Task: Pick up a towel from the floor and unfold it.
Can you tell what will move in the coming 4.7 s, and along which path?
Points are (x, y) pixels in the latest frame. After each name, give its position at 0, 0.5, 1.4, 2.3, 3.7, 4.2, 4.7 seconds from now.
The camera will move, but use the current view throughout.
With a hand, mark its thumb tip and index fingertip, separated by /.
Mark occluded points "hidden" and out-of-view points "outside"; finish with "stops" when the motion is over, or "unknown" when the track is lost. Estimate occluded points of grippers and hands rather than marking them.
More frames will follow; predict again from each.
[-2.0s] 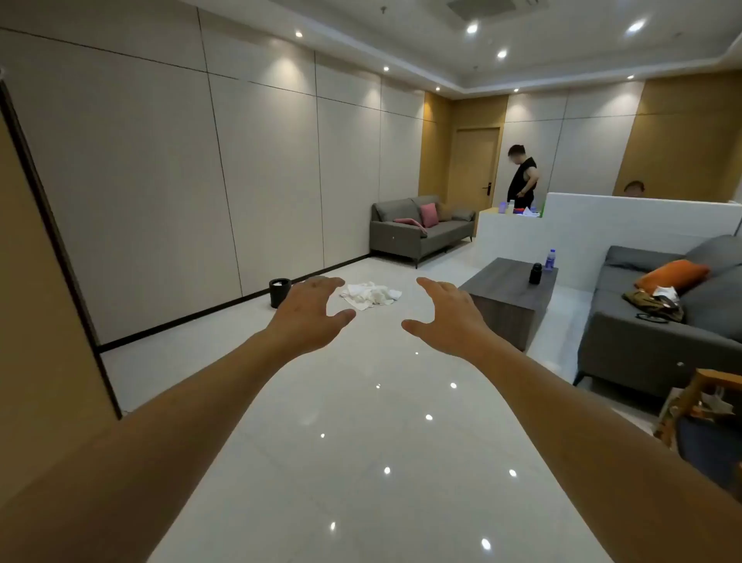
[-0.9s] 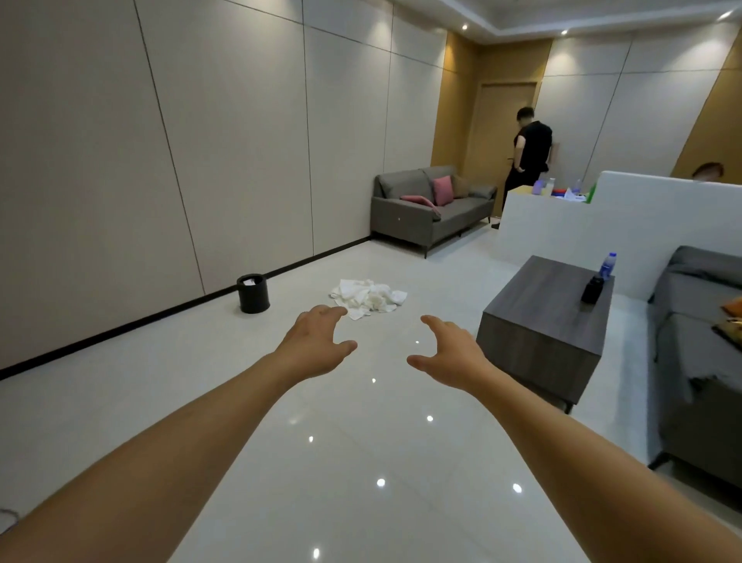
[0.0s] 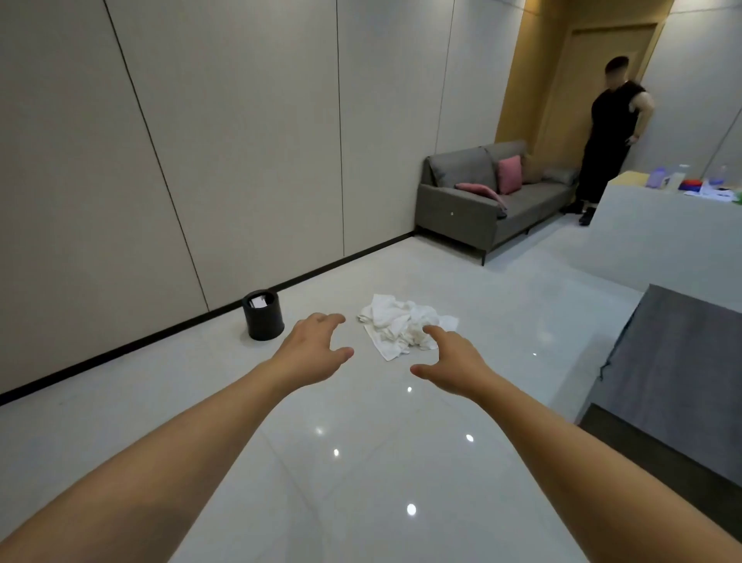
white towel: hidden hidden hidden (389, 344) (436, 202) (507, 201) (581, 241)
left hand: (350, 346)/(340, 315) (368, 280)/(363, 267) (390, 265)/(385, 265) (378, 339)/(376, 341) (454, 194)/(462, 189) (540, 180)/(541, 181) (641, 206)/(648, 208)
right hand: (412, 368)/(425, 328) (399, 301)/(410, 285) (411, 274)/(417, 277) (394, 348)/(397, 355) (455, 179)/(458, 188) (534, 195)/(536, 196) (624, 219)/(628, 228)

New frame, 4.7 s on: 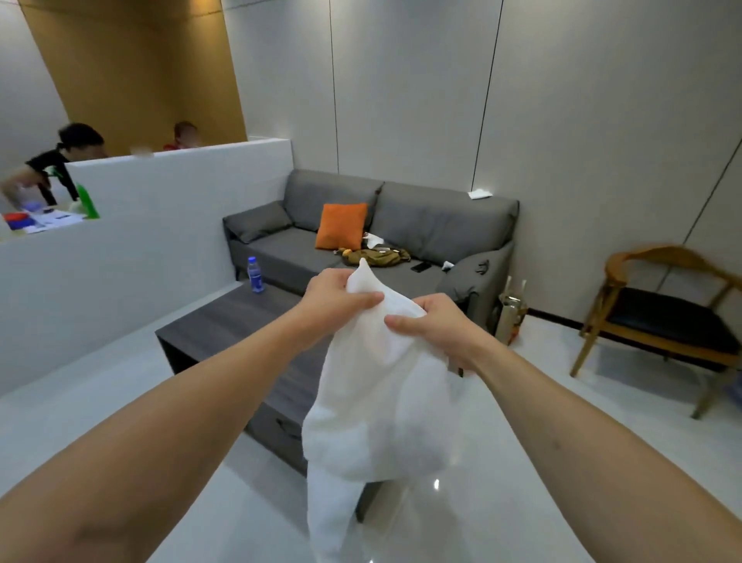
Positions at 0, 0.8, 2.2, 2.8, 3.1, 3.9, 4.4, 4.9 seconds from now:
white towel: (371, 400) (311, 229) (344, 325) (283, 259) (265, 201) (325, 275) (370, 330) (342, 327)
left hand: (383, 291)/(378, 288) (263, 186)/(264, 192) (310, 341)/(316, 342) (221, 233)/(224, 237) (199, 157)/(198, 160) (301, 294)/(302, 296) (351, 360)/(354, 363) (294, 339)/(298, 342)
right hand: (384, 322)/(389, 327) (331, 202)/(345, 206) (364, 298)/(369, 301) (286, 210)/(291, 215) (273, 149)/(276, 155) (364, 258)/(361, 263) (400, 309)/(400, 311) (346, 297)/(345, 300)

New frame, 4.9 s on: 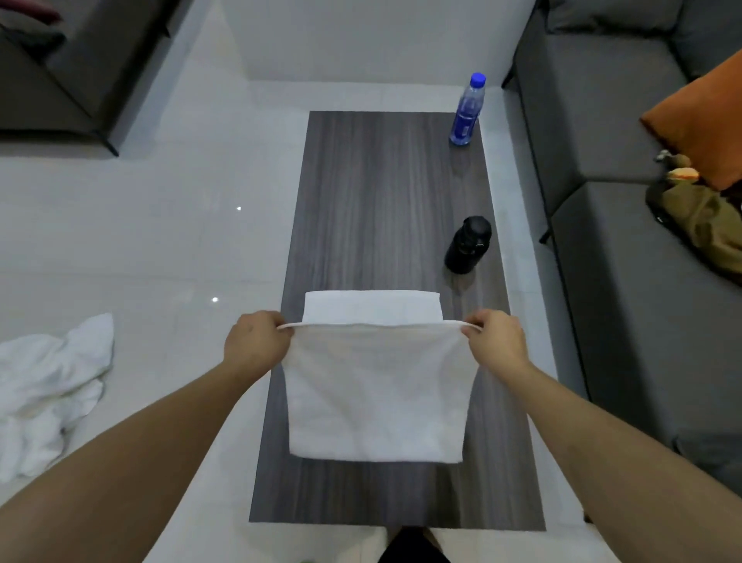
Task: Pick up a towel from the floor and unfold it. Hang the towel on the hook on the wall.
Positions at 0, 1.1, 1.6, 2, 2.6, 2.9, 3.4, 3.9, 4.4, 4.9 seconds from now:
white towel: (377, 383) (370, 372) (334, 501) (41, 410) hidden hidden hidden hidden hidden hidden
left hand: (281, 327)/(287, 336) (337, 481)/(344, 471) (268, 457)/(273, 443) outside unknown
right hand: (468, 327)/(462, 328) (394, 485)/(383, 466) (345, 459)/(345, 451) outside unknown

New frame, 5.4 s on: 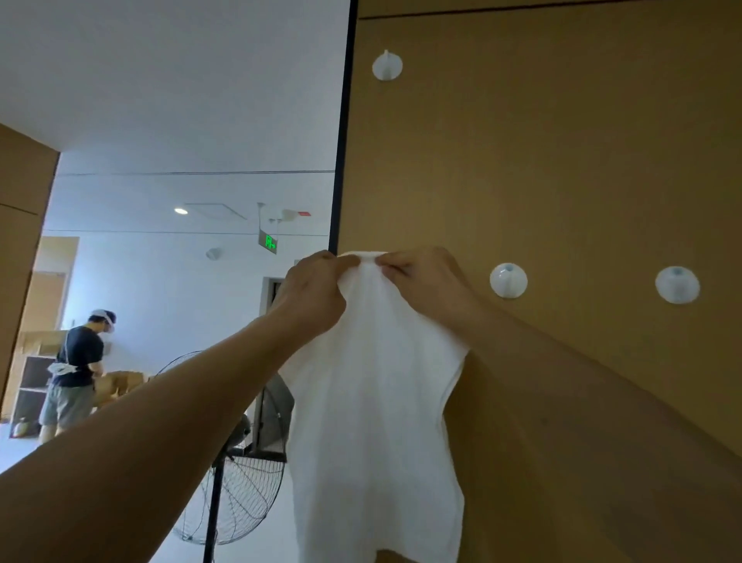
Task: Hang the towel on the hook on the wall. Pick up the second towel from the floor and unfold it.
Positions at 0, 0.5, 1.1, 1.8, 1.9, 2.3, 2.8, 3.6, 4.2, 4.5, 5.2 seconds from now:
white towel: (373, 406) (354, 390) (345, 435) (335, 429) (330, 424) (308, 418) hidden hidden hidden hidden hidden
left hand: (329, 284)/(356, 254) (352, 286)/(362, 276) (341, 334)/(353, 336) (336, 369)/(359, 361) (329, 354)/(345, 337) (568, 452)/(568, 389) unknown
right hand: (388, 265)/(377, 259) (378, 273)/(368, 284) (381, 336)/(388, 320) (403, 387)/(412, 359) (416, 395)/(424, 368) (731, 559)/(720, 451) unknown

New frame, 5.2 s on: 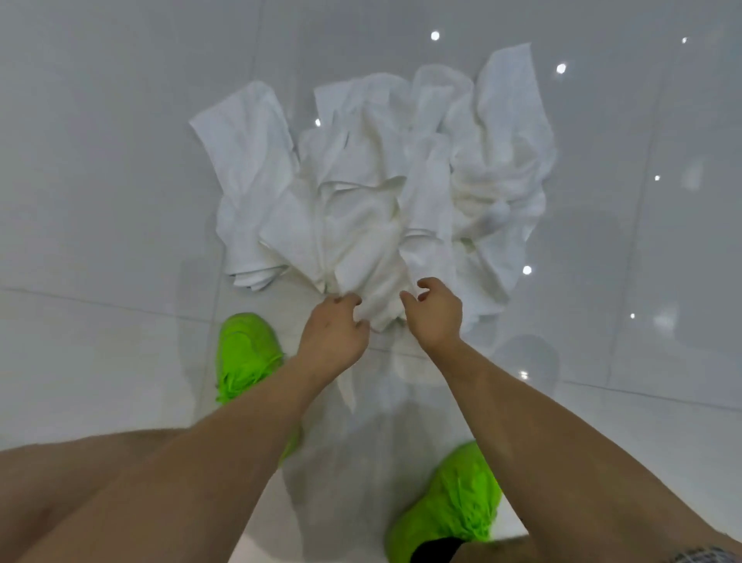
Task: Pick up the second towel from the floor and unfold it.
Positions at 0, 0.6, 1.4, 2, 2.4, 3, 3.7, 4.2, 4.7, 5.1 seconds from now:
white towel: (427, 238) (475, 238) hidden hidden hidden hidden hidden hidden hidden hidden
left hand: (364, 320)/(357, 302) (390, 340)/(378, 306) unknown
right hand: (403, 293)/(416, 286) (518, 281)/(503, 280) unknown

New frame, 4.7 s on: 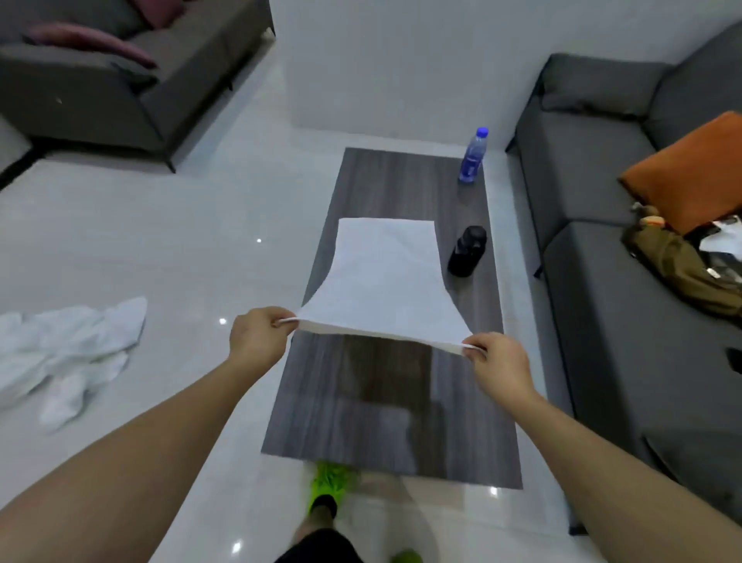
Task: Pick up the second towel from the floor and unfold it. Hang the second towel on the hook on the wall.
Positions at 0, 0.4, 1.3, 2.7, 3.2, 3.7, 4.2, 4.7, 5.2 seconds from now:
white towel: (385, 284) (382, 373) (382, 314) (379, 397) (151, 294) outside hidden hidden hidden
left hand: (292, 319)/(297, 321) (301, 397)/(306, 406) (334, 341)/(331, 336) (340, 384)/(345, 381) outside unknown
right hand: (472, 349)/(465, 344) (469, 409)/(461, 412) (416, 340)/(417, 338) (383, 380)/(401, 377) (41, 241)/(92, 220) unknown

